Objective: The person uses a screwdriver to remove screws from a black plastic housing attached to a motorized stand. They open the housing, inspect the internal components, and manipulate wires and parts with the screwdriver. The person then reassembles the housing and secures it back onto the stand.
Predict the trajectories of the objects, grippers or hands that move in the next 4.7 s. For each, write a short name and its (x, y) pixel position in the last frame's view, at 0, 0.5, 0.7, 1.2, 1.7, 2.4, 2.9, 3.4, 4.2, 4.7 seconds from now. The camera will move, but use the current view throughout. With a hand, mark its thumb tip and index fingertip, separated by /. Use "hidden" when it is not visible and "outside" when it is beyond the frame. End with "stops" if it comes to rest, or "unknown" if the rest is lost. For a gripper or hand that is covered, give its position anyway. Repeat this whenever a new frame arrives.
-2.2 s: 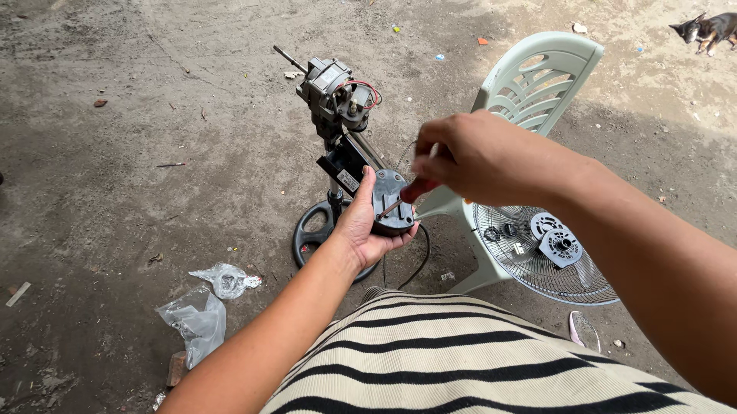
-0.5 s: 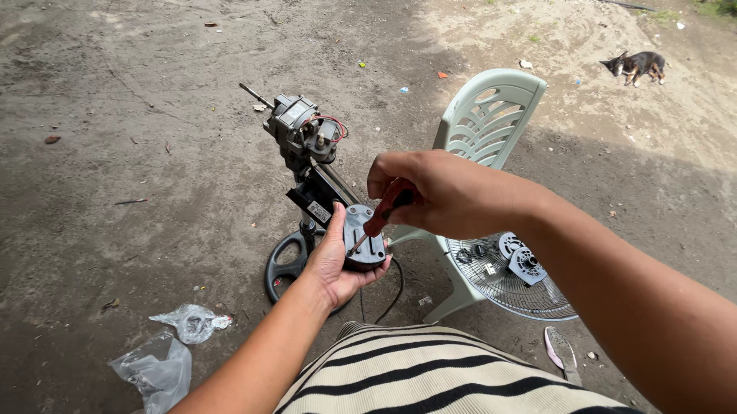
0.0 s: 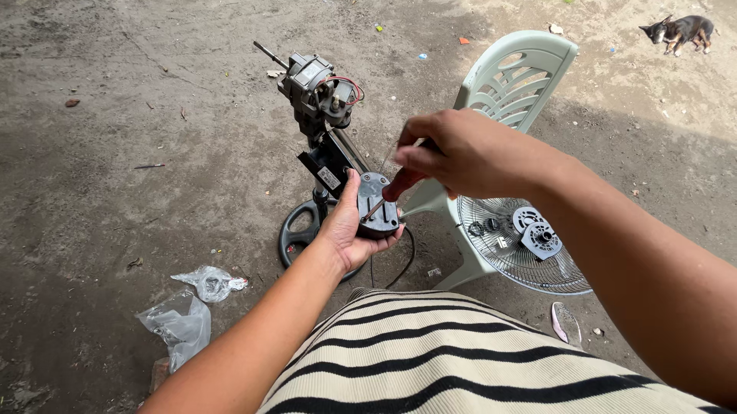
red-handled screwdriver: (398, 185) (397, 183) (395, 184) (394, 187) (397, 192) (432, 190) (425, 202) (423, 200) stops
left hand: (349, 169)/(386, 190) (348, 172)/(386, 191) (347, 170)/(387, 190) (354, 169)/(387, 189) (369, 179)/(387, 191) (362, 181)/(385, 189) (365, 179)/(381, 184) (366, 183)/(377, 186) (361, 181)/(377, 184) (359, 181)/(376, 186)
right hand: (410, 160)/(420, 166) (383, 182)/(399, 148) (388, 188)/(382, 159) (403, 160)/(416, 160) (412, 180)/(418, 163) (445, 187)/(435, 178) (420, 185)/(454, 210) (411, 179)/(435, 210) (401, 214)/(403, 197) (437, 179)/(451, 181)

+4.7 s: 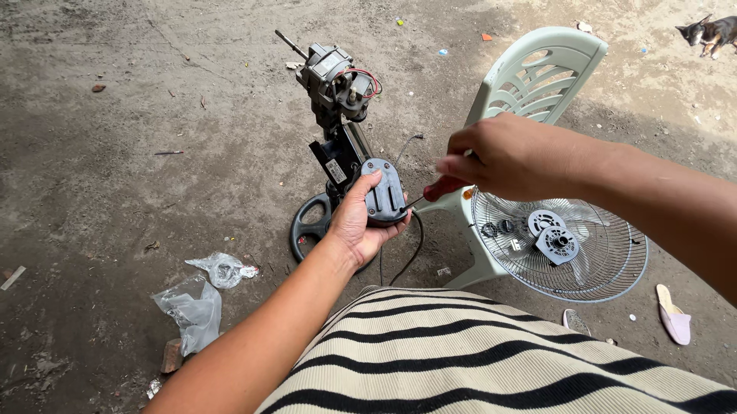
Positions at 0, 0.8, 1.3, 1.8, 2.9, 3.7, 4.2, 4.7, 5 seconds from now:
red-handled screwdriver: (439, 189) (429, 178) (433, 175) (436, 176) (435, 177) (435, 180) (432, 182) (429, 171) (430, 173)
right hand: (455, 173)/(469, 176) (431, 172)/(434, 142) (431, 179)/(430, 147) (430, 178)/(421, 154) (437, 165)/(442, 155) (447, 157)/(466, 155) (430, 165)/(451, 152) (430, 167)/(423, 147) (434, 178)/(423, 142)

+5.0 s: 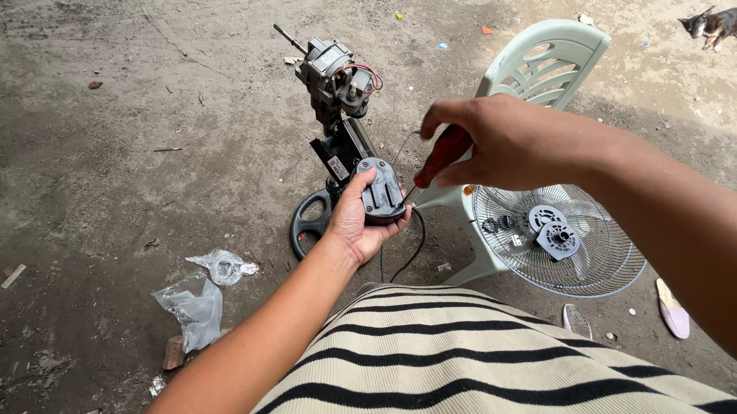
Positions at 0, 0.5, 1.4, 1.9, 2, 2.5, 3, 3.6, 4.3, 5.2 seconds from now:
red-handled screwdriver: (430, 171) (436, 171) (440, 179) (447, 173) (447, 172) (423, 155) (413, 153) (362, 208) (374, 209) (416, 160)
black switch housing with wiring: (381, 198) (383, 197) (389, 185) (399, 183) (400, 184) (386, 189) (382, 183) (378, 169) (383, 170) (392, 161)
black ribbed plastic cover: (380, 190) (382, 188) (390, 177) (399, 176) (401, 178) (384, 184) (380, 178) (376, 177) (381, 178) (390, 170)
left hand: (372, 170)/(391, 176) (371, 169)/(393, 175) (363, 158)/(396, 167) (353, 177)/(371, 195) (343, 171)/(358, 182) (350, 150)/(367, 157) (339, 154)/(360, 164) (356, 162)/(376, 163) (353, 165)/(375, 161) (356, 167)/(369, 165)
right hand: (433, 177)/(422, 141) (457, 167)/(426, 152) (429, 179)/(422, 200) (431, 171)/(421, 184) (430, 171)/(420, 189) (408, 166)/(402, 178) (396, 178)/(392, 158) (389, 212)/(362, 188) (396, 210)/(371, 192) (408, 181)/(408, 151)

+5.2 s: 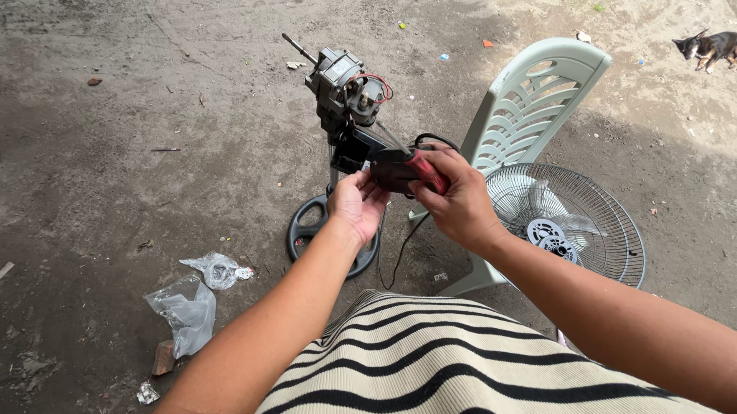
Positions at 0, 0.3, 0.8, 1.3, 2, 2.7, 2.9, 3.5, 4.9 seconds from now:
red-handled screwdriver: (421, 167) (426, 166) (383, 207) (453, 144) (481, 152) (415, 161) (374, 168) (402, 144) (402, 166)
black switch housing with wiring: (396, 167) (400, 165) (393, 168) (406, 164) (398, 173) (381, 181) (359, 173) (375, 158) (379, 164)
black ribbed plastic cover: (394, 176) (397, 173) (390, 175) (406, 158) (397, 166) (383, 177) (348, 178) (368, 160) outside
left hand: (359, 171)/(372, 170) (354, 168)/(363, 168) (371, 176)/(382, 175) (365, 179)/(376, 176) (373, 151)/(380, 172) (355, 176)/(370, 177) (370, 173)/(384, 176) (365, 178)/(377, 180) (383, 182)/(387, 180)
right hand: (413, 187)/(414, 158) (414, 183)/(414, 153) (403, 210)/(382, 193) (427, 169)/(433, 148) (456, 153)/(456, 167) (395, 165)/(379, 176) (365, 194)/(376, 180) (376, 166)/(380, 167) (378, 188)/(386, 184)

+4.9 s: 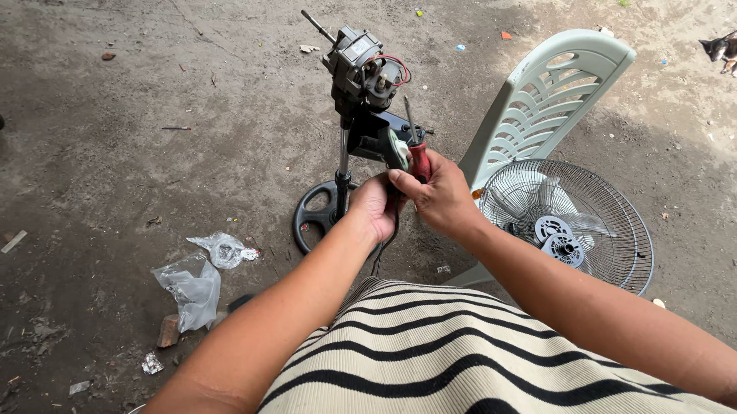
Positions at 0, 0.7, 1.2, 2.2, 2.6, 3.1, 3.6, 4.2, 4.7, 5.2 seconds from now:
red-handled screwdriver: (418, 153) (454, 136) (466, 150) (468, 185) (455, 194) (458, 207) (472, 214) (461, 198) (463, 187) (443, 164)
black switch housing with wiring: (394, 151) (418, 141) (420, 153) (431, 190) (420, 201) (406, 221) (400, 221) hidden hidden hidden
left hand: (396, 170)/(399, 168) (381, 158)/(399, 150) (383, 163)/(391, 154) (397, 186)/(404, 194) (400, 205)/(404, 215) (390, 218)/(389, 227) (385, 220)/(384, 224) (384, 198)/(364, 188) (375, 181)/(373, 192) (430, 176)/(439, 162)
right hand: (393, 173)/(400, 170) (435, 140)/(422, 144) (445, 153)/(443, 157) (451, 192)/(450, 190) (439, 204)/(439, 202) (439, 215)/(439, 214) (455, 221)/(452, 219) (445, 207)/(442, 205) (446, 192)/(443, 198) (435, 179)/(445, 175)

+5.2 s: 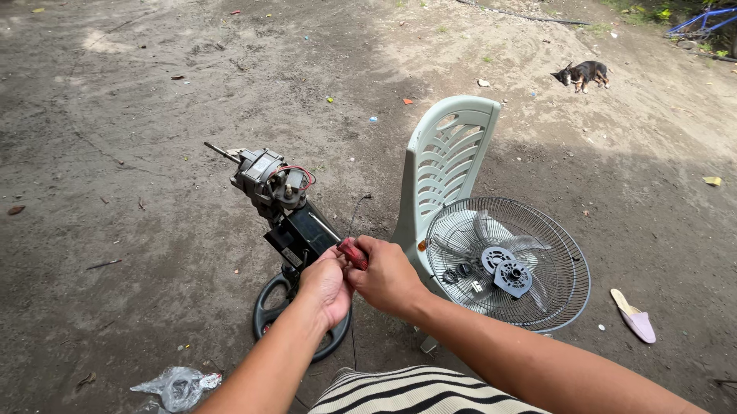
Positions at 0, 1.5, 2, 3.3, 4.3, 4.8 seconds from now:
red-handled screwdriver: (350, 251) (338, 219) (323, 227) (343, 231) (335, 240) (338, 240)
left hand: (349, 258)/(354, 241) (312, 229)/(311, 204) (305, 236)/(301, 207) (336, 218)/(351, 203) (323, 224)/(346, 212) (324, 222)/(348, 211)
right hand: (345, 268)/(355, 259) (323, 243)/(326, 242) (312, 252)/(310, 241) (344, 251)/(351, 243) (338, 259)/(337, 245) (339, 257)/(340, 248)

